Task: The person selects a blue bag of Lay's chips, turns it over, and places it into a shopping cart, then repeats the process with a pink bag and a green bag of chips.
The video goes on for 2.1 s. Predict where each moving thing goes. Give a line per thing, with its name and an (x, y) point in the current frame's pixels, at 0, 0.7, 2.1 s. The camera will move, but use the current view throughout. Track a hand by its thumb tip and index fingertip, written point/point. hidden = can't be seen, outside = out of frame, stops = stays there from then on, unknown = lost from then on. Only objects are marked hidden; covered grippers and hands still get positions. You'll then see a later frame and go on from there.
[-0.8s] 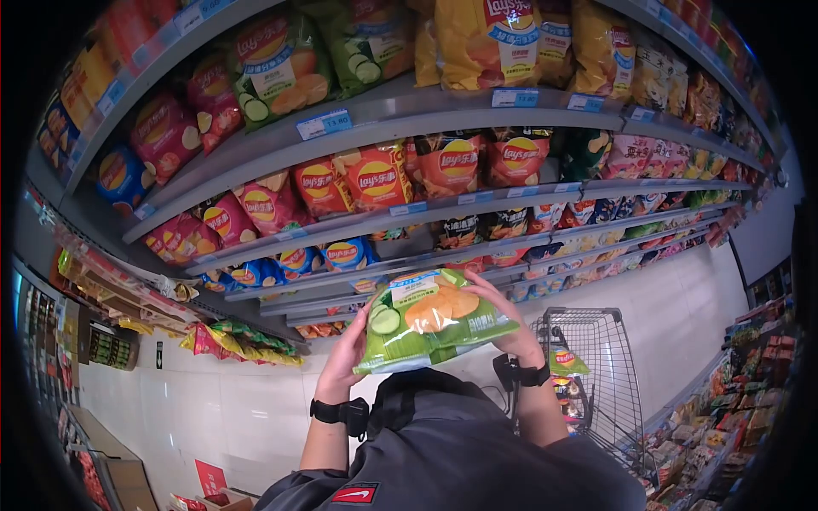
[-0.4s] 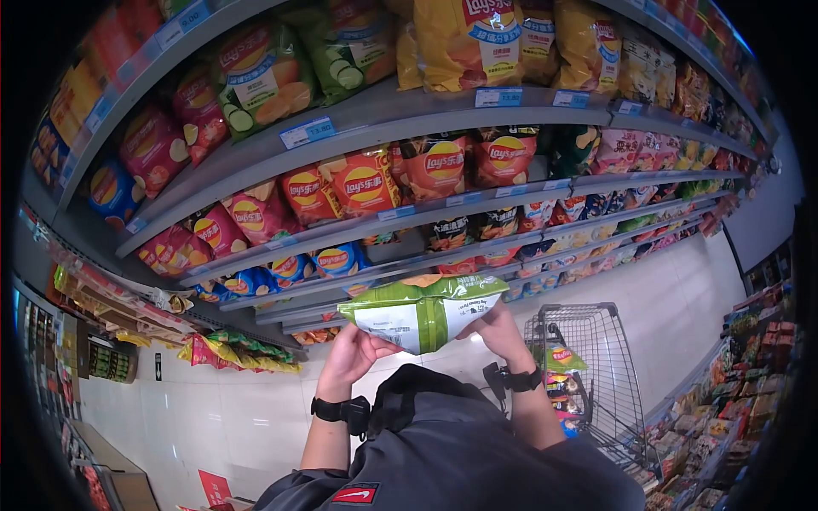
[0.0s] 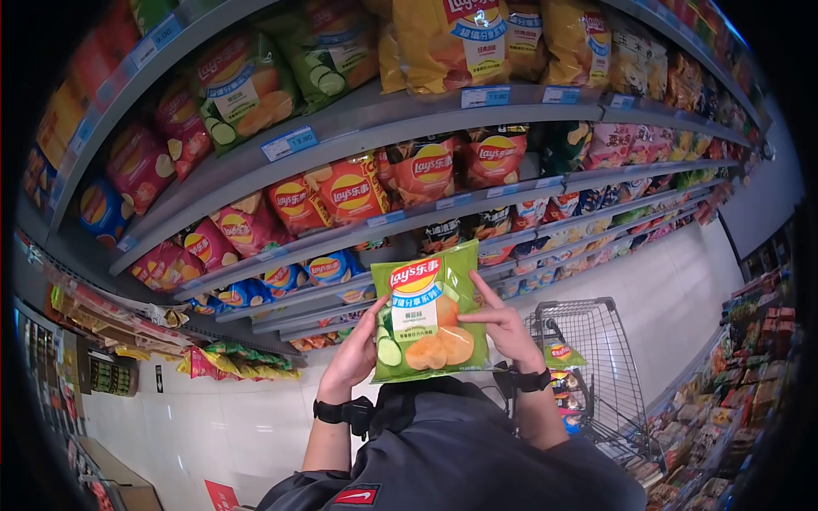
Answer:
green bag of Lay's cucumber chips: (428, 314) (474, 291) (564, 306)
left hand: (374, 315)/(388, 299) (443, 301)/(444, 277) (562, 301)/(581, 287)
right hand: (482, 325)/(460, 311) (505, 309)/(504, 283) (563, 335)/(579, 323)

